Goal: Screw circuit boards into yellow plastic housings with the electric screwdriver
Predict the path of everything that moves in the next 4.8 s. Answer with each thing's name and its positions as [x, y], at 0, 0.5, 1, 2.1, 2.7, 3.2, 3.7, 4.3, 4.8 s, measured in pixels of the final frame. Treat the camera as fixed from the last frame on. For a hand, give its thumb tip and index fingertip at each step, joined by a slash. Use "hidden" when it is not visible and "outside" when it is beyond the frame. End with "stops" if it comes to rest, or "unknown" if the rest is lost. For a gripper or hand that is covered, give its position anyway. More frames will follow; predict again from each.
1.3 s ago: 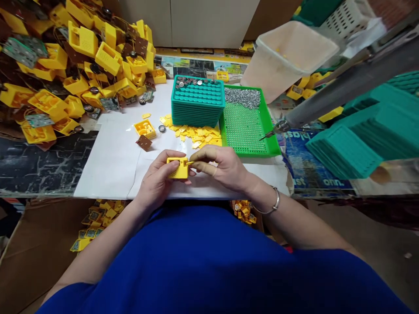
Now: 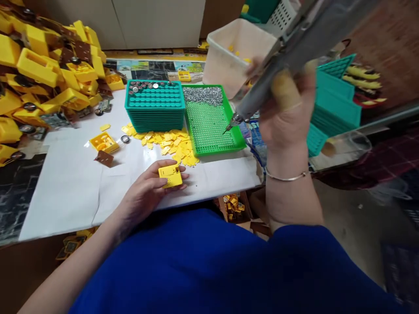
yellow plastic housing: [170, 176] [177, 175] [177, 172] [177, 174] [89, 260] [109, 258] hidden hidden hidden
grey electric screwdriver: [301, 54] [305, 70] [310, 62] [258, 92] [227, 154] [235, 141] [280, 73] stops
yellow plastic housing: [104, 144] [104, 144] [104, 144] [104, 144] [104, 144] [104, 144] [104, 144] [94, 159] [126, 194]
brown and green circuit board: [104, 159] [104, 159] [104, 159] [104, 159] [104, 159] [104, 159] [104, 159] [108, 151] [123, 175]
left hand: [171, 177]/[176, 164] [186, 170]/[186, 168] [181, 165]/[182, 161] [181, 169]/[183, 165] [105, 254]/[101, 259] [98, 271]/[111, 252] [58, 182]/[77, 170] [97, 161]/[105, 157] [134, 202]/[137, 189]
right hand: [211, 125]/[210, 109] [246, 97]/[230, 101] [255, 88]/[244, 103] [168, 135]/[176, 130] [256, 134]/[222, 134] [257, 125]/[235, 133] [147, 152]/[136, 151] [121, 129]/[124, 126] [163, 183]/[164, 183]

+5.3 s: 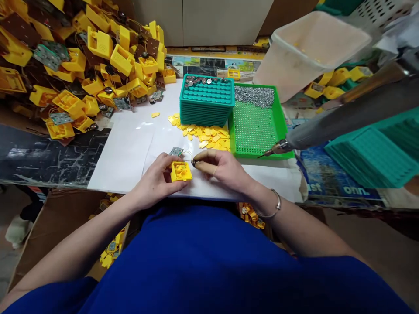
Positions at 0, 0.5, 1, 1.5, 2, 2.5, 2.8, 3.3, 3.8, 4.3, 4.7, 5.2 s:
yellow plastic housing: [181, 172] [193, 170] [189, 160] [183, 160] [186, 162] [189, 169] [189, 168] [183, 165] [182, 166] [183, 159] stops
brown and green circuit board: [177, 153] [183, 153] [190, 154] [198, 155] [199, 160] [198, 161] [198, 162] [197, 163] [196, 165] [194, 168] [192, 170] [186, 178]
small round black speaker: [194, 162] [198, 174] hidden hidden hidden [194, 174] hidden hidden hidden hidden [189, 159] hidden
left hand: [190, 181]/[185, 165] [203, 186]/[202, 163] [203, 168]/[194, 154] [197, 162]/[188, 152] [198, 169]/[192, 156] [201, 179]/[201, 161] [202, 176]/[200, 163] [196, 169]/[190, 157] [196, 170]/[190, 159] [195, 163]/[189, 152] [190, 163]/[189, 147] [195, 163]/[192, 151]
right hand: [193, 167]/[191, 164] [201, 173]/[202, 174] [201, 167]/[191, 168] [205, 172]/[194, 170] [203, 170]/[197, 157] [195, 170]/[184, 159] [193, 168]/[182, 158] [204, 177]/[197, 149] [201, 169]/[191, 151] [197, 173]/[187, 160] [198, 173]/[189, 166] [194, 180]/[186, 176]

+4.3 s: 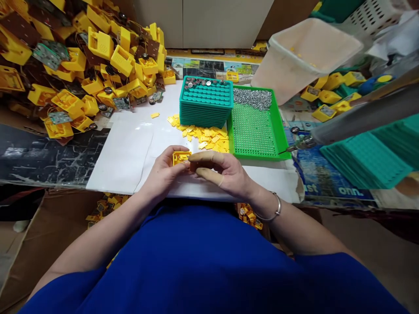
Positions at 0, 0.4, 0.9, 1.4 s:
brown and green circuit board: [193, 168] [191, 170] [185, 178] [188, 167]
left hand: [194, 164]/[188, 152] [189, 163]/[188, 147] [194, 163]/[191, 151] [187, 157]/[195, 155]
right hand: [196, 173]/[187, 161] [197, 174]/[188, 166] [193, 180]/[185, 176] [194, 167]/[187, 162]

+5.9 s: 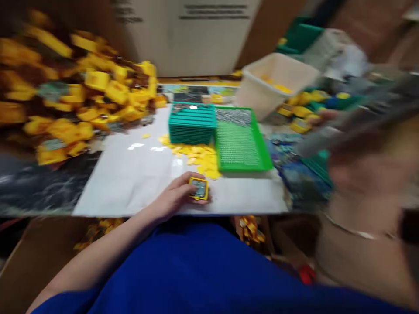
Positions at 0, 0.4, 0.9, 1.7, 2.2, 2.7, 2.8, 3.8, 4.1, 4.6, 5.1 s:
grey electric screwdriver: hidden [379, 85] [362, 104] [359, 106] [361, 104] [349, 121] [340, 138] [360, 110] [364, 103] [364, 107] [358, 105]
yellow plastic housing: [199, 188] [222, 183] stops
brown and green circuit board: [199, 188] [222, 183] stops
left hand: [202, 187]/[205, 180] [225, 180]/[226, 177] [222, 178]/[227, 176] [225, 178]/[227, 176] [225, 179]/[226, 177] [225, 182]/[226, 177] [224, 182]/[225, 177] [228, 182]/[226, 179] stops

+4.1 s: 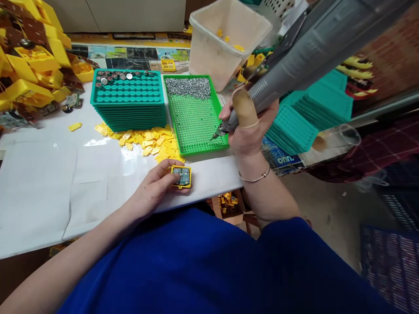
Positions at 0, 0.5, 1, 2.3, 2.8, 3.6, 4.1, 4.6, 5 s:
grey electric screwdriver: [304, 59] [304, 65] [299, 63] [272, 87] [255, 60] outside stops
yellow plastic housing: [181, 177] [181, 177] [181, 177] [182, 180] [183, 178] [130, 181] [126, 184] [116, 186] [117, 185]
left hand: [184, 172]/[184, 167] [185, 172]/[185, 167] [185, 173]/[184, 167] [184, 177]/[187, 171] [187, 176]/[188, 168] [133, 180]/[138, 168] [124, 189]/[127, 169] [129, 196]/[115, 172] [131, 196]/[118, 172]
right hand: [233, 89]/[233, 97] [232, 101]/[231, 106] [228, 101]/[230, 106] [173, 160]/[176, 148] [178, 157]/[183, 152] [149, 84]/[137, 83] [133, 78]/[130, 84] [109, 182]/[111, 176] [115, 189]/[120, 186]

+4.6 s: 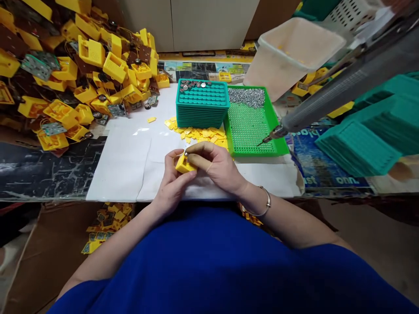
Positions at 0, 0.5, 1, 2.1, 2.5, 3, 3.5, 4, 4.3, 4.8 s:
yellow plastic housing: [185, 163] [183, 163] [185, 163] [182, 160] [187, 167] [183, 175] [183, 170] [193, 169] stops
silver button batteries: [187, 154] hidden hidden [181, 160] [181, 165] [180, 171] hidden hidden hidden hidden
left hand: [195, 172]/[183, 152] [194, 174]/[184, 153] [195, 174]/[185, 154] [191, 169]/[182, 151] [194, 175]/[191, 160] [186, 169]/[187, 165] [188, 164]/[187, 159] [197, 163]/[197, 158] [200, 165]/[200, 161] [197, 164]/[198, 159]
right hand: [187, 157]/[186, 154] [186, 164]/[188, 164] [186, 168]/[189, 164] [184, 159]/[185, 161] [182, 168]/[194, 157] [189, 131]/[186, 134] [200, 160]/[197, 160] [207, 165]/[204, 165] [208, 173]/[203, 174] [206, 170]/[200, 169]

